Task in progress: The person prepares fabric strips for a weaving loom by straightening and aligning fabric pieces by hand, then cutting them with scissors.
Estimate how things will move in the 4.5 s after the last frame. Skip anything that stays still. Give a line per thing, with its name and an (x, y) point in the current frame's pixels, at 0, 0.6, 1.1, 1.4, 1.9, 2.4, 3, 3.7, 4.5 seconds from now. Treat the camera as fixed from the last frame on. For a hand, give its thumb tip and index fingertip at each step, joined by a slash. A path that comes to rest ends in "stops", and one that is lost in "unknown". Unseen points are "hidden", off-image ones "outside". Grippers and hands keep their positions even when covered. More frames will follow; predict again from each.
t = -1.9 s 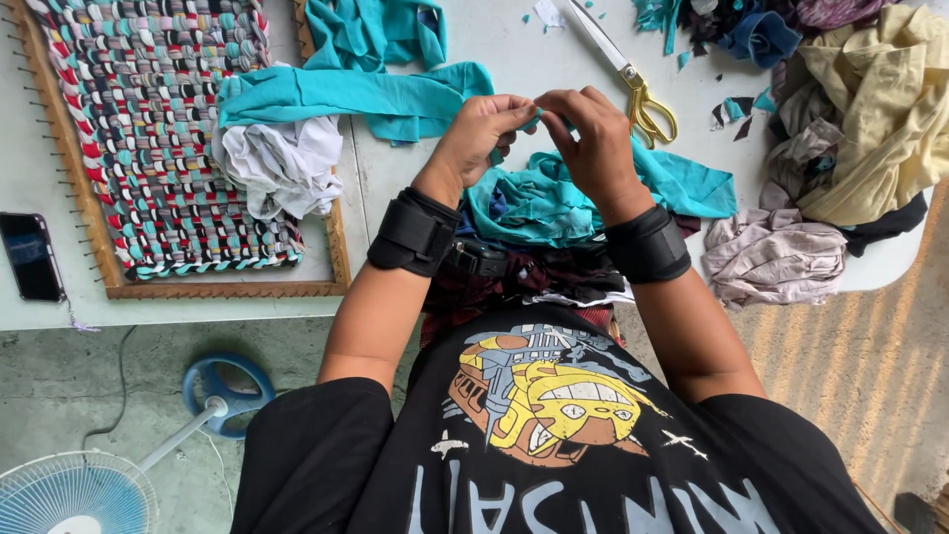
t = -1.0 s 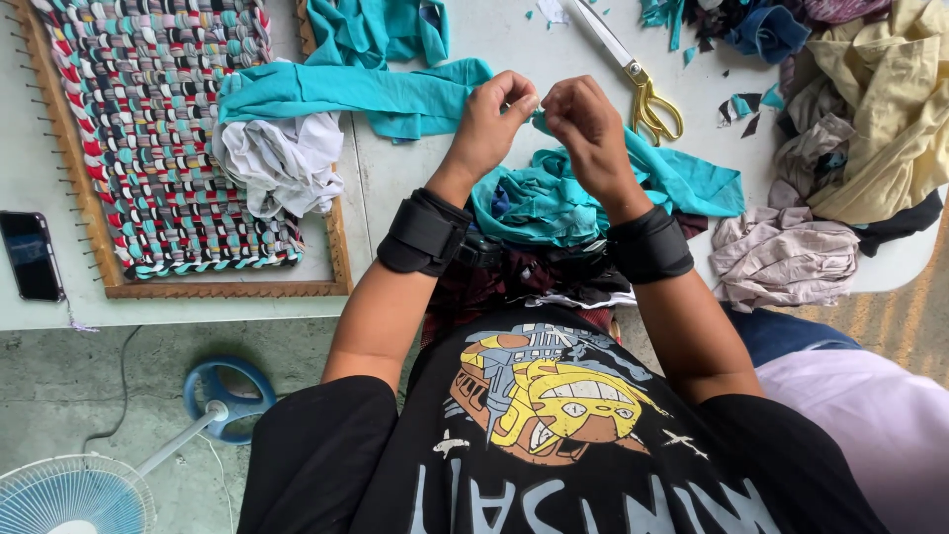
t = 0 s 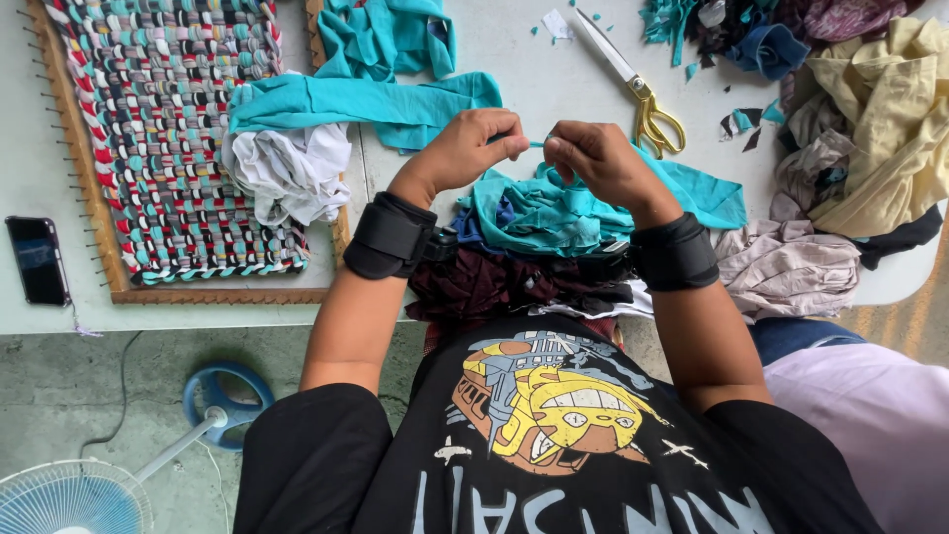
gold-handled scissors: (639, 88) (639, 88) (639, 88) (639, 88) (622, 128) (613, 138) (589, 142) (598, 89) (591, 121)
narrow teal fabric strip: (661, 177) (652, 174) (642, 180) (582, 162) (590, 174) (569, 163) (559, 157) (565, 124) (572, 126)
left hand: (526, 146)/(510, 153) (533, 165)/(534, 164) (531, 182)/(525, 192) (505, 171)/(499, 160) (522, 140)/(517, 135) (525, 107)/(522, 103) (529, 109)/(531, 100) (541, 135)/(560, 120) (533, 110)/(530, 99)
right hand: (549, 142)/(554, 164) (539, 182)/(551, 168) (548, 186)/(570, 192) (628, 158)/(628, 147) (636, 172)/(640, 123) (588, 209)/(595, 143) (571, 207)/(577, 145) (563, 154)/(592, 92) (572, 183)/(592, 121)

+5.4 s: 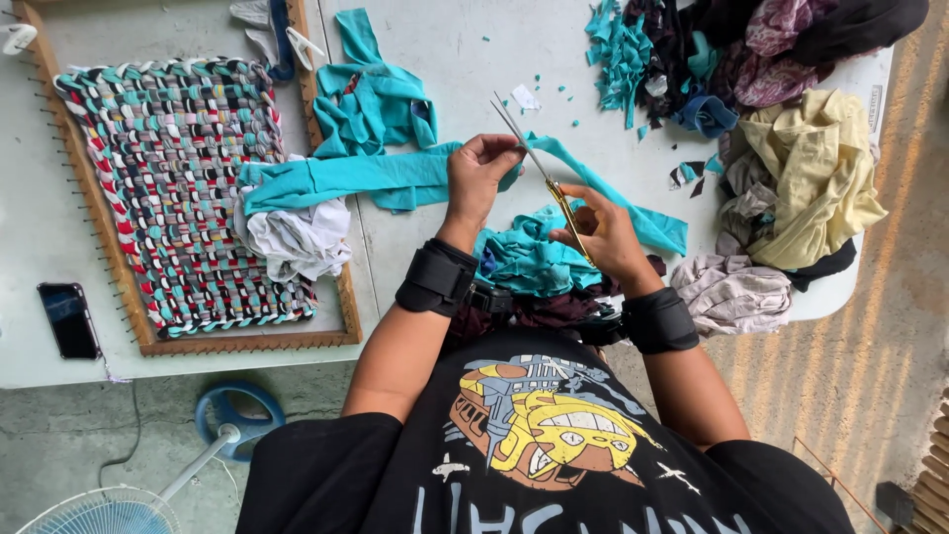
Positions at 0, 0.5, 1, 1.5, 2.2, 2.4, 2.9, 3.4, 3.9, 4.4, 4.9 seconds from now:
gold-handled scissors: (547, 179) (588, 148) (639, 126) (630, 116) (627, 106) stops
narrow teal fabric strip: (587, 178) (556, 157) (535, 204) (563, 171) (481, 152) (521, 167) (521, 142) (452, 102) (452, 102) (535, 143) (504, 149)
wide teal fabric strip: (359, 174) (359, 174) (359, 174) (359, 174) (359, 174) (359, 174) (359, 174) (359, 174) (367, 164) (463, 184) (418, 190)
crumpled teal fabric piece: (371, 107) (371, 107) (371, 107) (371, 107) (371, 107) (371, 107) (371, 107) (371, 107) (371, 107) (432, 131) (443, 164)
small white scrap: (525, 98) (525, 98) (608, 74) (591, 53) stops
left hand: (517, 150)/(516, 140) (493, 192)/(491, 177) (419, 189)/(414, 191) (479, 168)/(512, 147) (307, 125)/(255, 78) (388, 174)/(363, 140) (456, 129)/(464, 125) (403, 174)/(398, 168) (446, 175)/(431, 146) (454, 169)/(442, 97) (436, 206)/(393, 159)
right hand: (549, 238)/(559, 192) (602, 190)/(595, 153) (644, 170)/(647, 136) (609, 176)/(619, 120) (648, 210)/(642, 212) (652, 179)/(644, 170) (576, 186)/(577, 174) (621, 214)/(616, 201) (589, 264)/(577, 214) (584, 243)/(582, 184) (599, 270)/(599, 192)

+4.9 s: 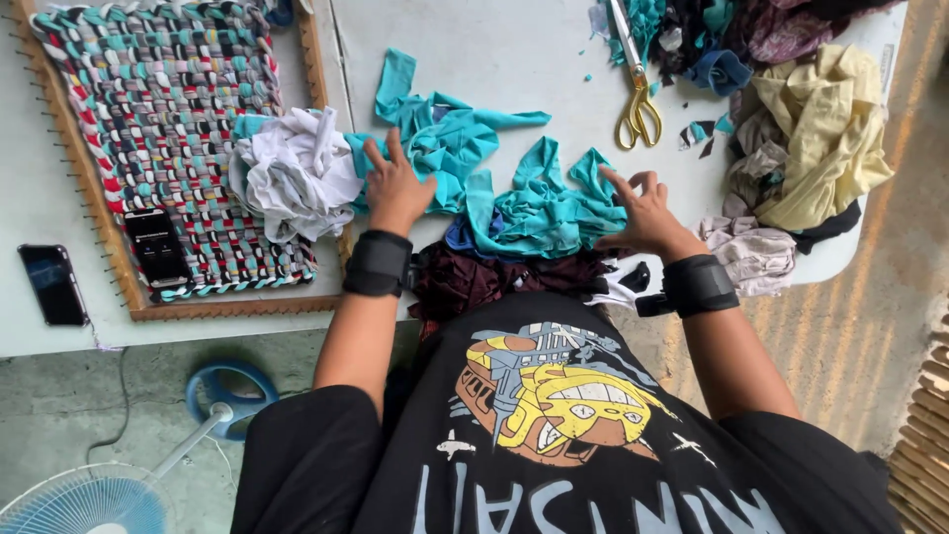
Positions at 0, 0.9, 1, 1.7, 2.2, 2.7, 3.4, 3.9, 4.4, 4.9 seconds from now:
wide teal fabric strip: (415, 160) (383, 151) (385, 155) (385, 155) (385, 155) (371, 139) (380, 145) (380, 145) hidden hidden
crumpled teal fabric piece: (442, 133) (430, 116) (432, 123) (432, 123) (432, 123) (454, 138) hidden hidden hidden hidden
pile of teal fabric strips: (541, 212) (515, 161) (512, 162) (508, 157) (506, 150) (491, 171) (500, 169) stops
white fabric bundle: (297, 174) (297, 174) (297, 174) (297, 174) (297, 174) (297, 174) (297, 174) (297, 174) (297, 174) (325, 198)
left hand: (433, 178)/(388, 127) (457, 210)/(476, 176) (460, 207)/(474, 174) (482, 198)/(481, 162) (482, 197)/(481, 174) (435, 147)/(440, 120) (471, 156)/(465, 121) (472, 188)/(469, 142) (407, 130)/(381, 83) (420, 182)/(406, 157)
right hand: (600, 246)/(602, 166) (661, 171)/(693, 148) (663, 191)/(689, 178) (577, 142)/(587, 114) (569, 162)/(582, 113) (542, 181)/(526, 147) (589, 75)/(578, 11) (532, 30)/outside (582, 183)/(553, 156) (584, 216)/(565, 181)

